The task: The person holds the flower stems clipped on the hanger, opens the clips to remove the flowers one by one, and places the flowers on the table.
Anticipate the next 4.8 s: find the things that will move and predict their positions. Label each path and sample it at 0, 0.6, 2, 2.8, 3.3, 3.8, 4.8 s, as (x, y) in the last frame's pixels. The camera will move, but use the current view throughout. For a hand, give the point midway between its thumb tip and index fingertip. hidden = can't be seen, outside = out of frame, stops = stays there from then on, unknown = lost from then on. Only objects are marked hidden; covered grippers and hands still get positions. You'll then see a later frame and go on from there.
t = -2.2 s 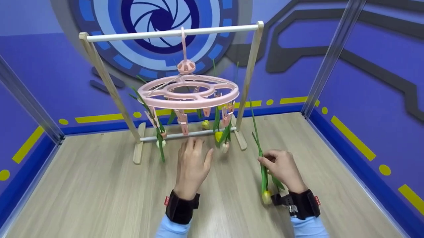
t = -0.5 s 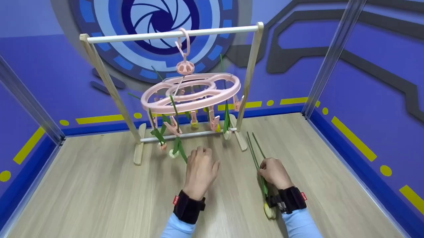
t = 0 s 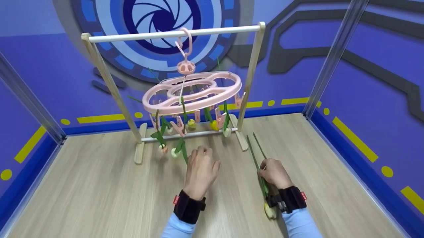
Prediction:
white tulip: (182, 140) (182, 140) (182, 140) (182, 140) (182, 140) (196, 135) (203, 143)
left hand: (219, 159) (218, 159) (194, 143) (176, 132) (181, 133) (195, 137) (202, 139)
right hand: (262, 173) (262, 172) (250, 164) (233, 159) (233, 158) (227, 158) (217, 150)

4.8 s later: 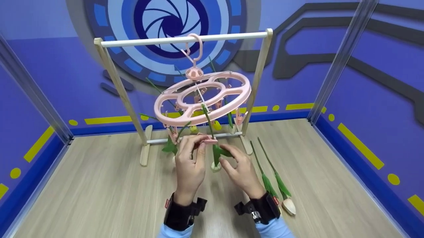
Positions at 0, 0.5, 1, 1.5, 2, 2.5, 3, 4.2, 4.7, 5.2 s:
white tulip: (215, 145) (216, 150) (213, 153) (213, 154) (215, 154) (218, 153) (219, 153) (220, 152) stops
right hand: (223, 153) (220, 157) (216, 161) (214, 162) (215, 165) (216, 163) (216, 164) (218, 163) stops

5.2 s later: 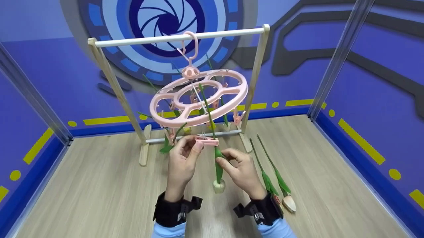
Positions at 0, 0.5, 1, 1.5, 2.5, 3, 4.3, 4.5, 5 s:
white tulip: (217, 151) (218, 151) (220, 151) (222, 151) (237, 149) (247, 149) (269, 149) (270, 150) (267, 159)
left hand: (203, 142) (204, 143) (204, 143) (203, 143) (200, 140) (196, 138) (201, 140) (202, 141) (204, 143)
right hand: (219, 160) (219, 160) (221, 160) (224, 160) (238, 157) (249, 157) (271, 156) (272, 157) (270, 162)

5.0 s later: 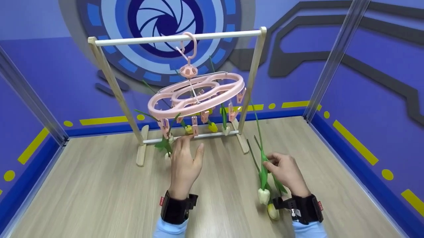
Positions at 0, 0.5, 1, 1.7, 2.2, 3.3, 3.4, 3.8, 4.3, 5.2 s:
white tulip: (264, 159) (257, 168) (251, 176) (248, 179) (248, 179) (243, 166) stops
pale pink tulip: (164, 141) (164, 141) (164, 141) (164, 141) (164, 141) (164, 141) (164, 141) (164, 141) (166, 140) (181, 149)
left hand: (202, 143) (204, 145) (206, 145) (207, 146) (207, 146) (187, 144) (181, 143) (162, 139) (165, 134) (179, 134)
right hand: (266, 163) (260, 170) (254, 176) (254, 181) (253, 183) (260, 174) (260, 174) (258, 170) (243, 169) (217, 165)

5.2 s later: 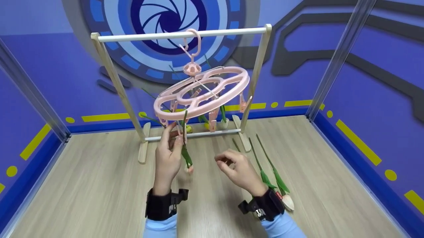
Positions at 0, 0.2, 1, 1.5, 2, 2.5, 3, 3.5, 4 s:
pale pink tulip: (185, 147) (187, 147) (201, 147) (204, 148) (205, 151) stops
left hand: (181, 131) (185, 133) (197, 136) (199, 136) (196, 133) (199, 135) stops
right hand: (219, 163) (214, 162) (203, 149) (206, 149) (206, 154) (206, 157) stops

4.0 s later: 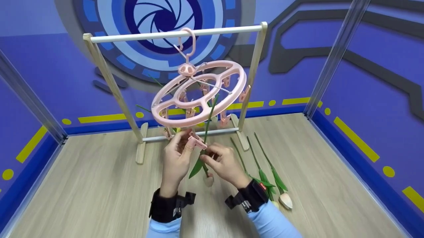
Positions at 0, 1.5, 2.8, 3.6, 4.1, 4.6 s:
pale pink tulip: (202, 152) (205, 152) (207, 154) (221, 158) (233, 160) (236, 160)
right hand: (204, 159) (205, 159) (208, 161) (223, 167) (234, 169) (236, 167)

